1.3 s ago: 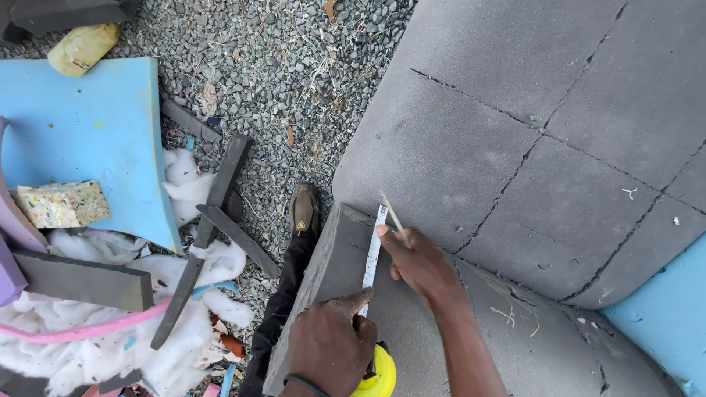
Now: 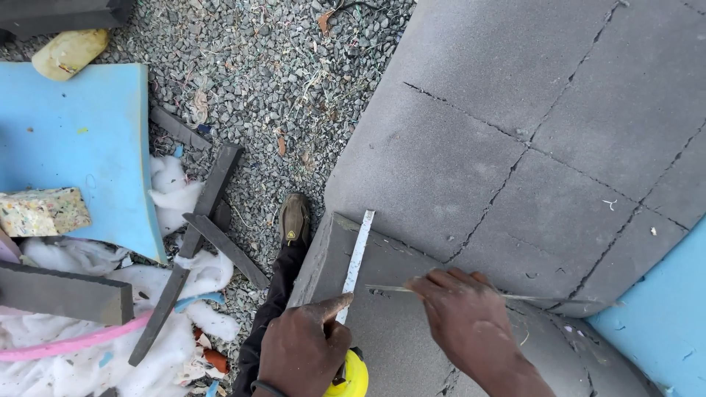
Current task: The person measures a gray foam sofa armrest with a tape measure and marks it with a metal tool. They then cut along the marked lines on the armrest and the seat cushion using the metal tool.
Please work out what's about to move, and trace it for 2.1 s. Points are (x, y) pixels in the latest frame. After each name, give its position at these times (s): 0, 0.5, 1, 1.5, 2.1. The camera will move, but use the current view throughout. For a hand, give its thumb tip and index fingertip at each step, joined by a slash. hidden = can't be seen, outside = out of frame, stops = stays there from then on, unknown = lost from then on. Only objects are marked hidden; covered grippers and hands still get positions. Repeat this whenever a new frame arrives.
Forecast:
yellow tape measure: (350, 372) (474, 347) outside outside outside
long thin metal blade: (491, 296) (676, 395) outside outside outside
left hand: (338, 325)/(351, 294) (460, 396)/(470, 353) outside outside/(569, 389) outside/(570, 390)
right hand: (430, 299)/(411, 285) (625, 362)/(609, 342) outside outside/(686, 384) (655, 393)/(625, 376)

